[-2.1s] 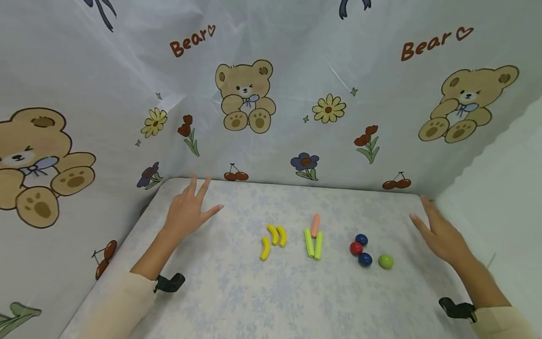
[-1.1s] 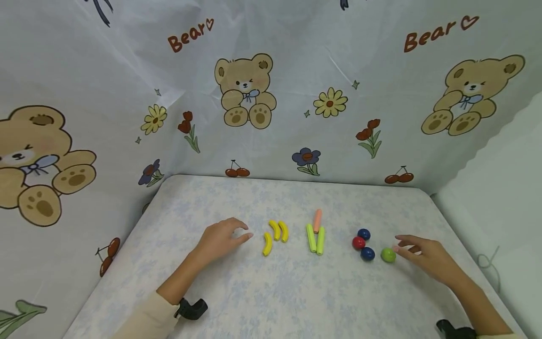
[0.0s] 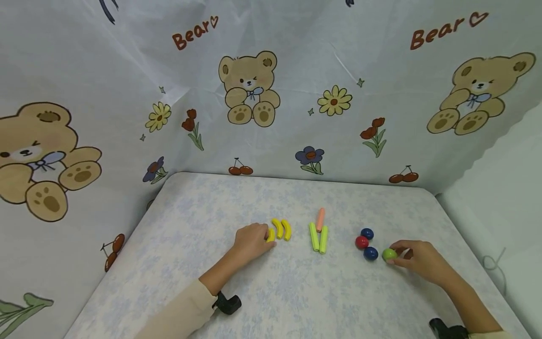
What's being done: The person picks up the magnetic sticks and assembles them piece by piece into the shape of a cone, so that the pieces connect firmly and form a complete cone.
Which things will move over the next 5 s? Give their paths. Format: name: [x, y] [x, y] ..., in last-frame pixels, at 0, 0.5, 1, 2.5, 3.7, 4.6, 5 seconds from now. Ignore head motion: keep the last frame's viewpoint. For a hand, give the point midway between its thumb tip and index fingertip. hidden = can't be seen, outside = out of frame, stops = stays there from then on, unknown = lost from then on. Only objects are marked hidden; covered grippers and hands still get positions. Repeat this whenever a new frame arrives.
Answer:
yellow curved magnetic stick: [272, 235] [268, 235] [267, 248] [270, 258] [266, 260] [261, 274] [261, 276]
green magnetic ball: [390, 255] [394, 254] [373, 259] [297, 250] [283, 253] [278, 262] [275, 260]
left hand: [273, 245] [270, 242] [270, 252] [273, 262] [274, 259] [273, 267] [270, 268]
right hand: [393, 258] [398, 256] [376, 262] [301, 253] [286, 254] [282, 262] [280, 262]

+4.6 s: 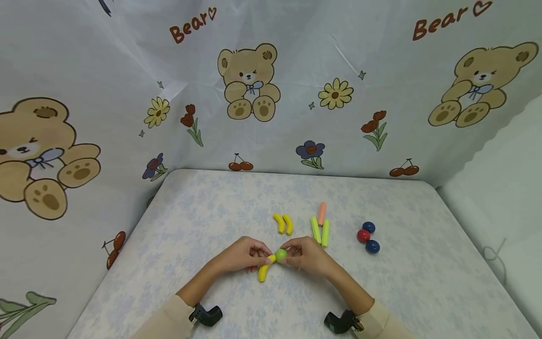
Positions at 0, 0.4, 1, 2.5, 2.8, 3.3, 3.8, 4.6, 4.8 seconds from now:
yellow curved magnetic stick: [290, 224] [290, 224] [290, 224] [288, 223] [291, 225] [295, 242] [298, 260] [293, 256] [294, 257]
right hand: [285, 257] [283, 257] [292, 240] [292, 224] [294, 226] [299, 244] [302, 263] [295, 259] [297, 261]

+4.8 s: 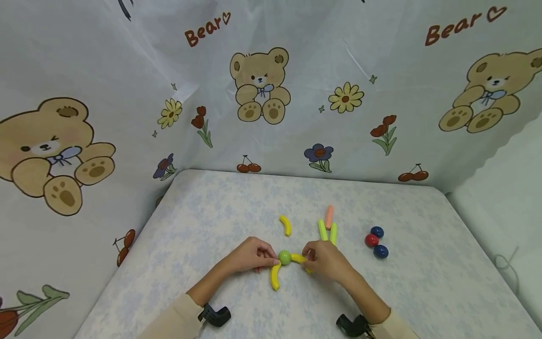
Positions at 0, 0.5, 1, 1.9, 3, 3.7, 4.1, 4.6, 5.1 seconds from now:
yellow curved magnetic stick: [302, 260] [300, 255] [297, 252] [291, 253] stops
green magnetic ball: [285, 257] [283, 258] [280, 257] [276, 261] stops
right hand: [305, 263] [309, 260] [308, 257] [301, 256] [332, 243] [370, 244] [387, 247] [385, 252] [383, 255]

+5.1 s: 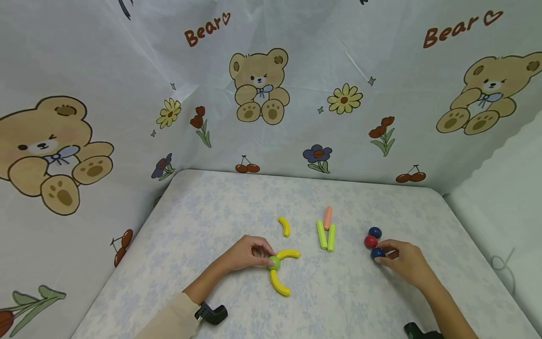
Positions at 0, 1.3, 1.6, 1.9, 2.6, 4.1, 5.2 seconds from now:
yellow curved magnetic stick: [289, 253] [288, 252] [288, 253] [288, 252] [287, 253] [271, 257] [266, 258]
green magnetic ball: [274, 263] [273, 263] [273, 263] [273, 264] [273, 264] [263, 274] [261, 276]
dark blue magnetic ball: [378, 255] [339, 257] [327, 260] [315, 259] [304, 256] [288, 251] [283, 251]
right hand: [381, 256] [342, 259] [329, 260] [317, 260] [307, 258] [296, 251] [290, 226]

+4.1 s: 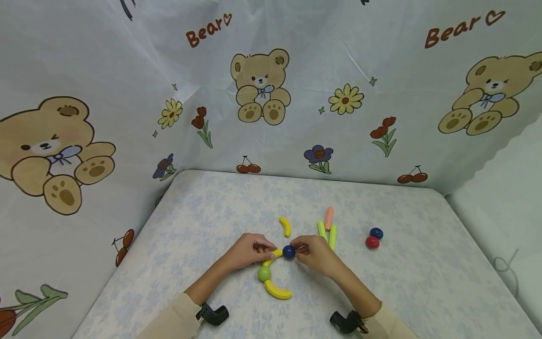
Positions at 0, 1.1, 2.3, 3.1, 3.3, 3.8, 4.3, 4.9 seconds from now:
yellow curved magnetic stick: [276, 292] [275, 292] [275, 293] [276, 290] [276, 291] [277, 291] [279, 291] [290, 288]
yellow curved magnetic stick: [287, 226] [286, 226] [291, 233] [302, 249] [302, 251] [300, 251] [298, 249] [296, 248]
dark blue magnetic ball: [289, 251] [283, 251] [284, 251] [283, 249] [283, 249] [283, 248] [280, 248] [279, 247]
right hand: [297, 251] [291, 227] [296, 237] [307, 254] [307, 257] [305, 256] stops

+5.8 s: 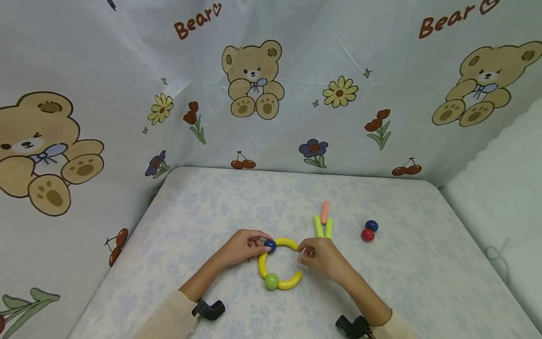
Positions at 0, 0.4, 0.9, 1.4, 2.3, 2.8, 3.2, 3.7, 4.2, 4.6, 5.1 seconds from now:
yellow curved magnetic stick: [291, 282] [291, 282] [295, 278] [298, 275] stops
red magnetic ball: [368, 235] [368, 235] [368, 235] [368, 235] [367, 235] [366, 235] [366, 235] [365, 237] [357, 237] [344, 240] [324, 247]
right hand: [301, 260] [296, 285] [298, 278] [300, 275] [348, 234] [370, 233] [371, 237] [368, 241] [361, 241] [347, 243] [328, 250]

